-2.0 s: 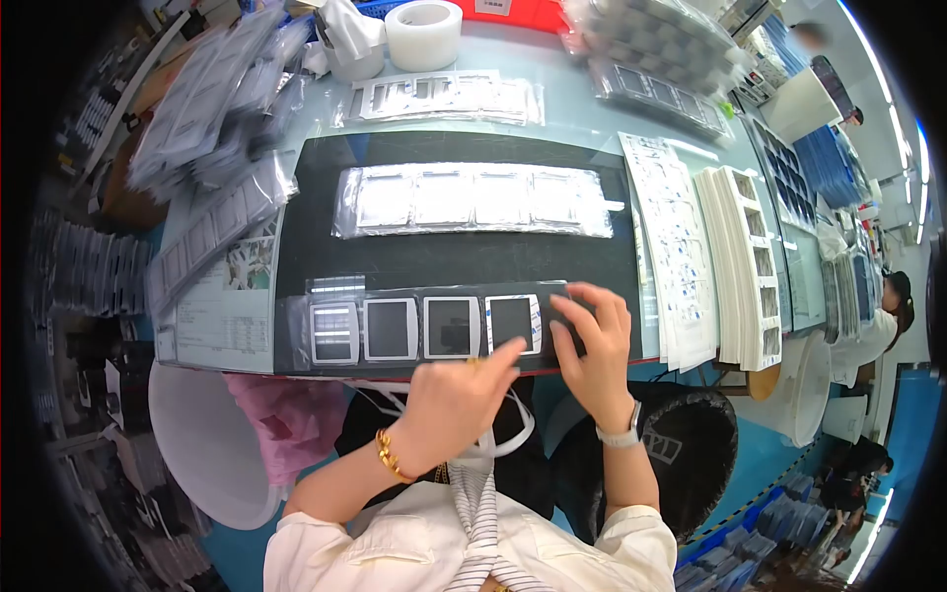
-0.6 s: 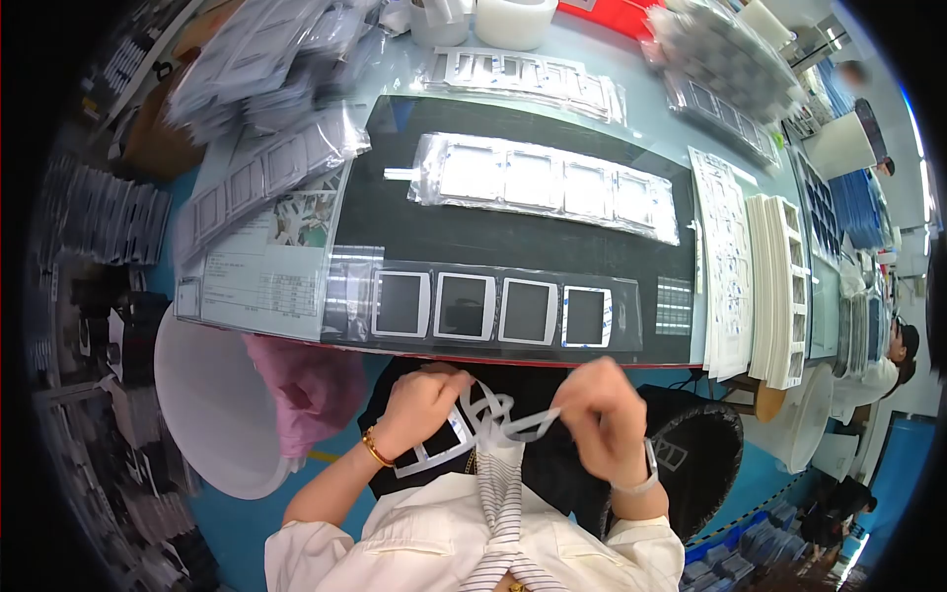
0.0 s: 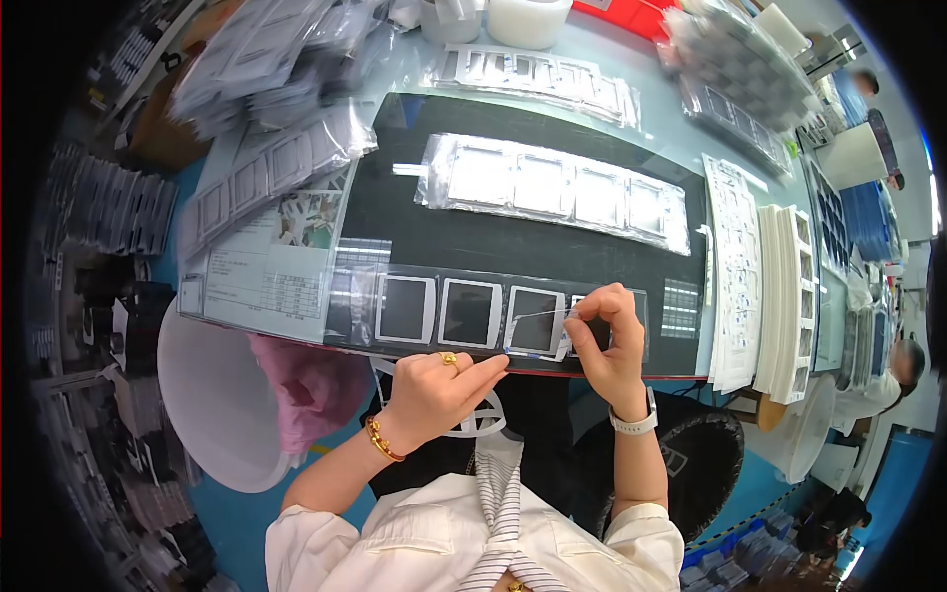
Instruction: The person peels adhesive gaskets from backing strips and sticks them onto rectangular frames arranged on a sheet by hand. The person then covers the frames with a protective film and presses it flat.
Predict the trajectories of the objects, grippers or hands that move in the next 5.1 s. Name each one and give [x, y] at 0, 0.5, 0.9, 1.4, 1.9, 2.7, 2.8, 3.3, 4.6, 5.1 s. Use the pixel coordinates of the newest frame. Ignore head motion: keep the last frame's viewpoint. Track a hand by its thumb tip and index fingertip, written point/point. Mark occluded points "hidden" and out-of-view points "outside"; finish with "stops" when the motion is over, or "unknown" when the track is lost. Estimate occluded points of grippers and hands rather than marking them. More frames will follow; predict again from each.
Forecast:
white gasket backing strip: [466, 417] [472, 417] [473, 417] [475, 416] [485, 419] [514, 437] [513, 438] [501, 403] [431, 381] [498, 479]
left hand: [496, 373]/[501, 362] [499, 371]/[502, 360] [497, 371]/[503, 358] [495, 368]/[503, 352] [503, 368]/[513, 353] [540, 377]/[547, 361] [538, 380]/[545, 362] [509, 351]/[504, 329] [554, 375]/[568, 350] [527, 455]/[528, 396]
right hand: [565, 323]/[578, 310] [560, 322]/[571, 309] [560, 321]/[571, 308] [562, 319]/[571, 307] [563, 318]/[570, 307] [579, 305]/[582, 296] [576, 301]/[578, 294] [572, 296]/[574, 291] [652, 302]/[653, 294] [526, 426]/[521, 426]

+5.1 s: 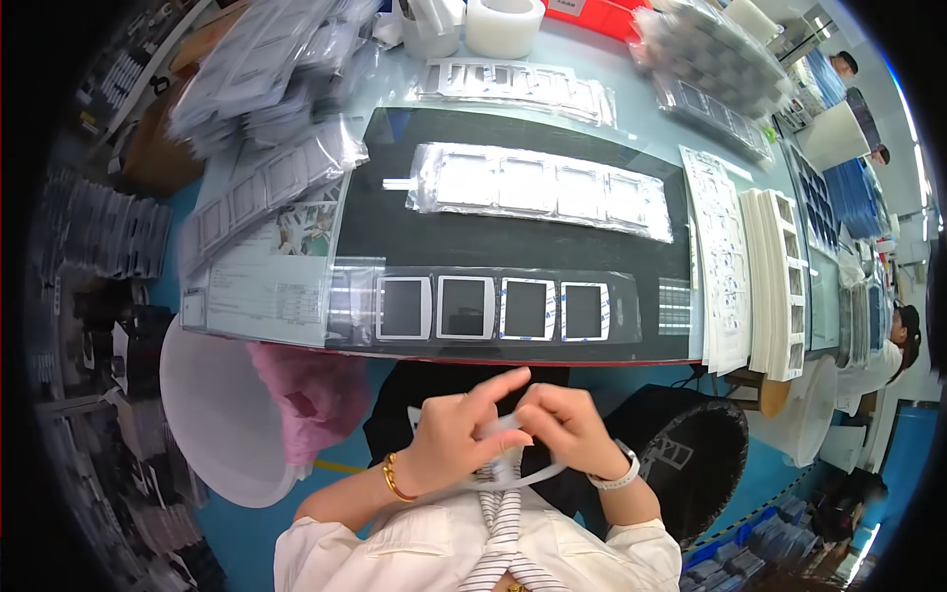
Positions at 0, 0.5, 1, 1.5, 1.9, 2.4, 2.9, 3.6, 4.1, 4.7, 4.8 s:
white gasket backing strip: [500, 466] [481, 444] [448, 410] [423, 401] [425, 403] [425, 402] [439, 404] [461, 418] [452, 387] [459, 380] [449, 379]
blue-printed adhesive gasket: hidden [495, 432] [470, 417] [465, 309] stops
left hand: [527, 441]/[523, 382] [475, 420]/[480, 412] [431, 377]/[442, 384] [431, 358]/[430, 348] [433, 357]/[433, 347] [431, 357]/[433, 343] [446, 358]/[449, 340] [476, 365]/[477, 346] [440, 318]/[435, 291] [439, 310]/[439, 279] [448, 309]/[447, 281]
right hand: [523, 413]/[519, 414] [501, 411]/[497, 398] [494, 412]/[492, 405] [496, 292]/[498, 286] [496, 292]/[496, 287] [496, 292]/[497, 287] [496, 293]/[497, 287] [496, 285]/[499, 277] [494, 283]/[498, 276] [518, 295]/[500, 266] [515, 304]/[495, 278]

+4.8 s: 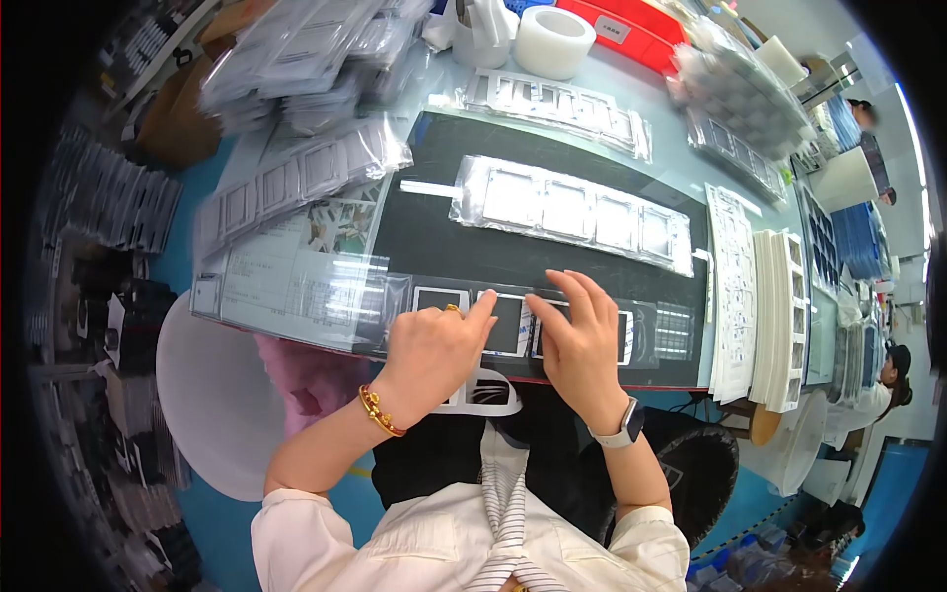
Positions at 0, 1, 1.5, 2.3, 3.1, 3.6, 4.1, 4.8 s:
white gasket backing strip: [482, 394] [594, 454] [612, 445] [728, 497] hidden hidden hidden hidden
blue-printed adhesive gasket: hidden [610, 455] [611, 450] [812, 481] [740, 373] [454, 321] [435, 319] [434, 318]
left hand: [487, 325]/[488, 297] [590, 444]/[595, 435] [579, 423]/[592, 426] [578, 532]/[588, 525] [561, 488]/[563, 484] [420, 372]/[416, 367] [413, 365]/[408, 358] [413, 365]/[408, 358]
right hand: [551, 325]/[536, 300] [617, 430]/[622, 423] [638, 475]/[653, 471] [775, 485]/[793, 495] [755, 396]/[763, 399] [502, 302]/[503, 299] [472, 300]/[471, 293] [471, 302]/[470, 295]

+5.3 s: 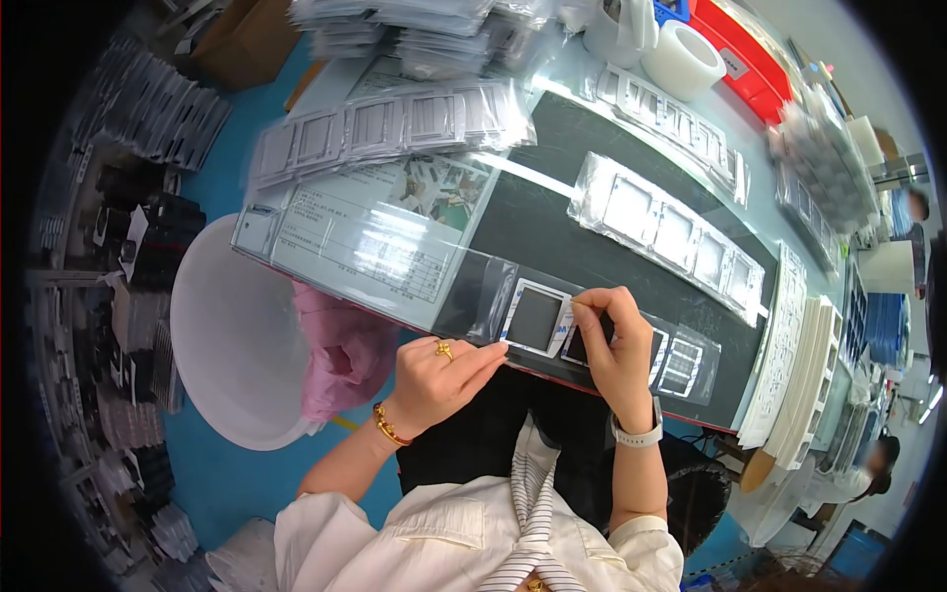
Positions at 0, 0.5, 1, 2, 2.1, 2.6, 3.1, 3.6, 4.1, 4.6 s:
clear protective film: [370, 259] [370, 259] [370, 259] [370, 259] [370, 259] [370, 259] [370, 259] [370, 259] [370, 259] [393, 274]
left hand: [494, 357]/[499, 349] [495, 356]/[498, 352] [529, 373]/[539, 362] [534, 374]/[546, 363] [534, 374]/[546, 363] [534, 375]/[546, 362] [530, 374]/[542, 366] [532, 374]/[543, 367] [536, 374]/[540, 370] [311, 298]/[311, 291]
right hand: [579, 310]/[581, 304] [579, 310]/[581, 304] [579, 311]/[581, 305] [576, 300]/[581, 296] [575, 300]/[580, 295] [586, 321]/[576, 298] [564, 310]/[546, 288] [583, 350]/[573, 332] [545, 310]/[525, 288] [645, 396]/[620, 378]

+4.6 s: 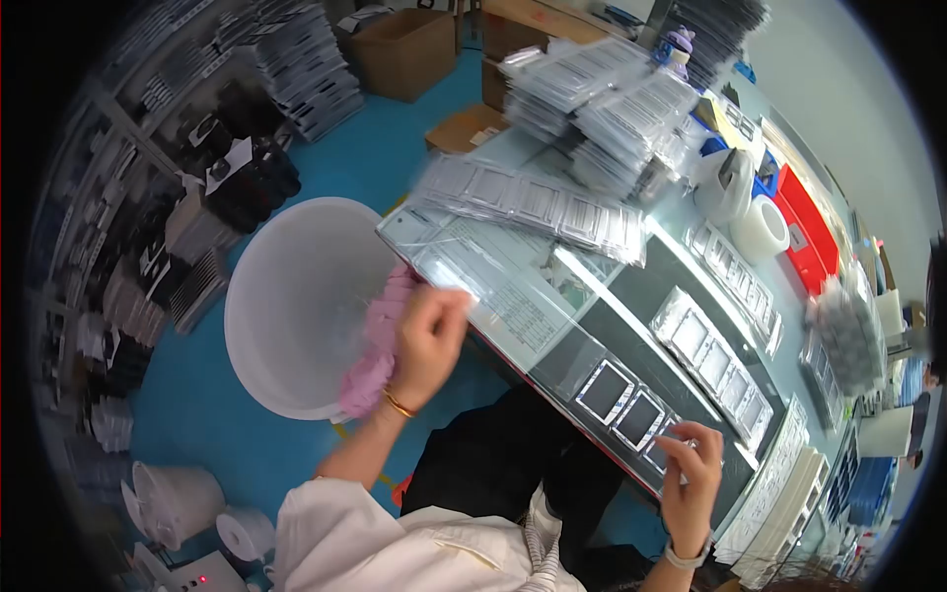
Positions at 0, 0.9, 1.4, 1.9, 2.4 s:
clear protective film: [515, 320] [629, 353] [721, 415] [682, 426] [631, 422]
left hand: [461, 306]/[463, 300] [652, 400]/[663, 392] [585, 369]/[578, 345] [583, 358]/[572, 351] [579, 357]/[594, 343]
right hand: [671, 465]/[661, 443] [692, 413]/[698, 394] [812, 452]/[818, 447] [783, 466]/[787, 462] [724, 476]/[727, 469]

